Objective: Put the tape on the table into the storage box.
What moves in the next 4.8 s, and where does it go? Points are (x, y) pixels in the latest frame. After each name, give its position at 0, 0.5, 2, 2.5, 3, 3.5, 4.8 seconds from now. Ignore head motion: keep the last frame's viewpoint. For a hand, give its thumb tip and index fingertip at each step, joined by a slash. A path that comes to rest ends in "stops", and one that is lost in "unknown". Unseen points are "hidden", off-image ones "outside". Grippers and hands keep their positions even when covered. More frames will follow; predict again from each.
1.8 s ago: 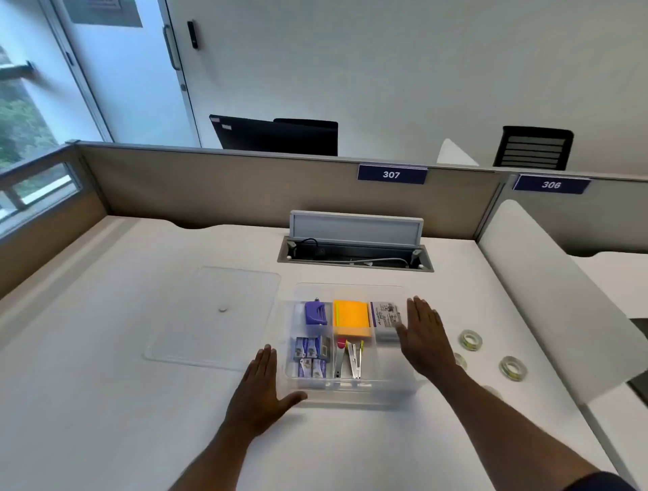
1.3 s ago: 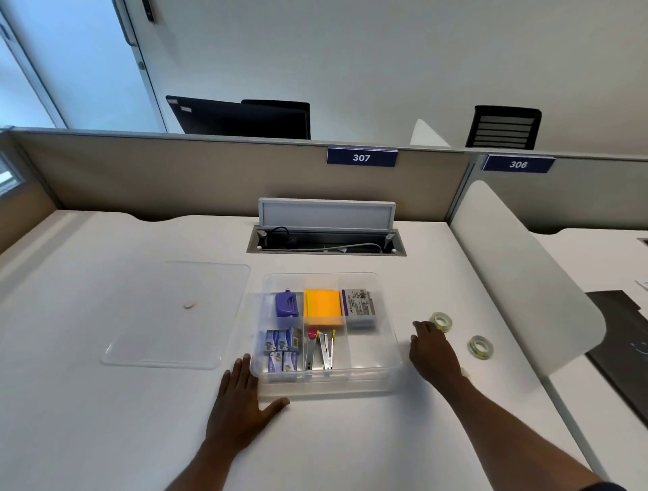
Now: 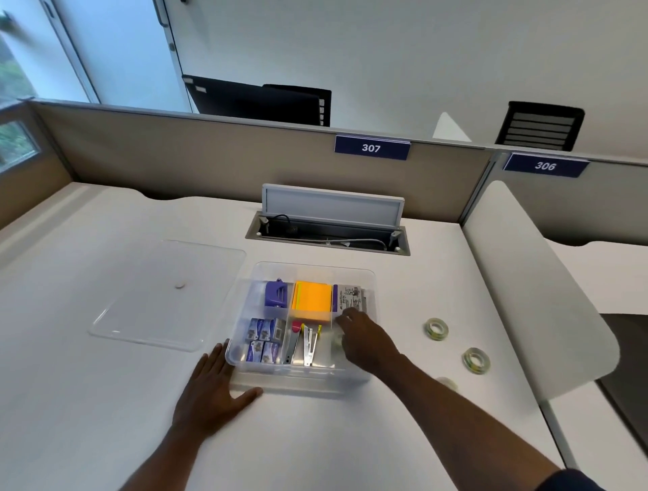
clear tape roll: (446, 386) (446, 386) hidden hidden (347, 322) (356, 343) (356, 343)
clear tape roll: (476, 360) (476, 360) (476, 360) (476, 360) (476, 360) (476, 360) (354, 315)
right hand: (345, 334)/(338, 320) (410, 332)/(428, 316) (421, 332)/(421, 328) (423, 371)/(431, 368) (346, 333)/(344, 315) (408, 328)/(409, 324) (350, 326)/(348, 310)

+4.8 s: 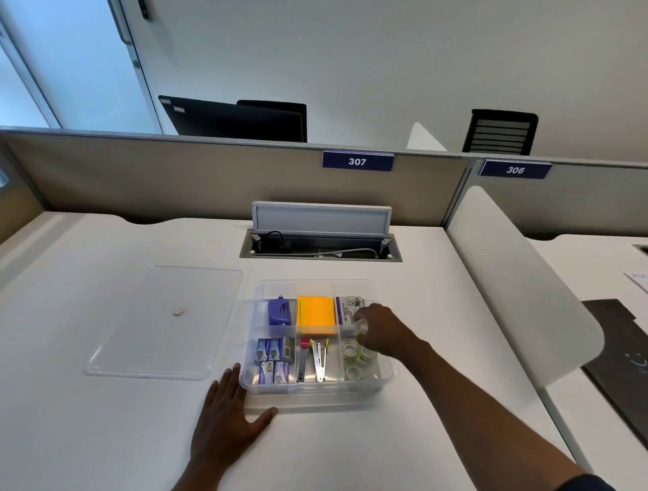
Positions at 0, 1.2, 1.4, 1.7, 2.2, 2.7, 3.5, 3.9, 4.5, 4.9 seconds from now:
clear tape roll: (361, 326) (350, 349) (350, 350) hidden hidden hidden (350, 347) stops
right hand: (360, 337)/(355, 321) (358, 351)/(360, 345) (357, 347)/(359, 339) (344, 343)/(352, 333) (339, 353)/(348, 332) (341, 346)/(355, 325) (360, 358)/(362, 350) (359, 362)/(361, 349) (362, 359)/(363, 347) (357, 333)/(360, 327)

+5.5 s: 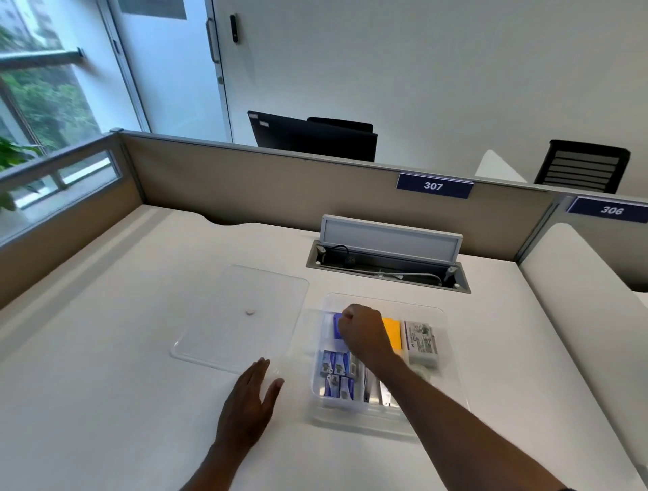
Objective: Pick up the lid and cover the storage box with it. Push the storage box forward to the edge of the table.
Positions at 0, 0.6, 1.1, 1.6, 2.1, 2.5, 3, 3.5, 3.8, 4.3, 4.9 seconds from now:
clear plastic lid: (245, 319) (243, 317) (245, 317) (275, 252) (380, 255) (388, 278) (378, 319) (384, 343) (384, 349) stops
left hand: (278, 381)/(265, 359) (211, 345)/(181, 338) (208, 329)/(191, 337) (239, 299)/(228, 309) (315, 272)/(315, 270) (334, 297)/(329, 263) (313, 341)/(315, 348) (315, 353)/(320, 357) (318, 357)/(315, 348) (321, 367)/(312, 338) (319, 344)/(322, 366)
right hand: (345, 319)/(344, 326) (281, 347)/(282, 346) (277, 320)/(274, 317) (323, 277)/(316, 270) (445, 241)/(413, 251) (443, 300)/(435, 297) (444, 333)/(442, 323) (443, 377)/(441, 372) (463, 376)/(458, 368) (459, 375)/(466, 349) (450, 359)/(454, 355)

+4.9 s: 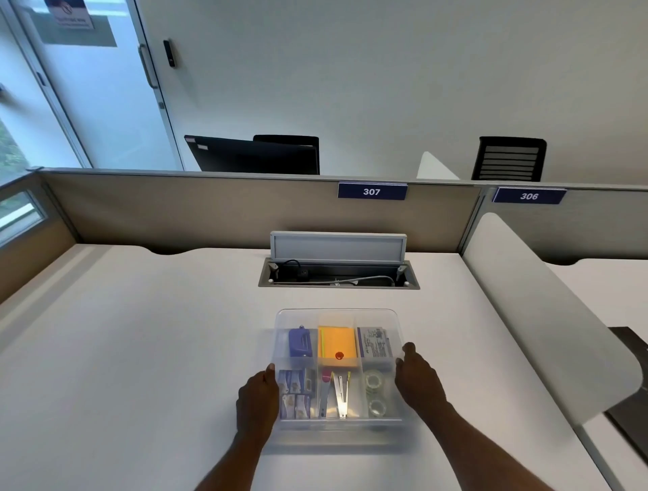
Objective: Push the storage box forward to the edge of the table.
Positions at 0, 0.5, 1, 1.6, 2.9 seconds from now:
left hand: (268, 365)/(275, 387) (272, 361)/(268, 348) (284, 346)/(272, 331) (283, 333)/(276, 314) (284, 302)/(288, 317)
right hand: (399, 358)/(403, 353) (400, 356)/(406, 339) (397, 345)/(403, 324) (393, 332)/(401, 308) (397, 310)/(389, 318)

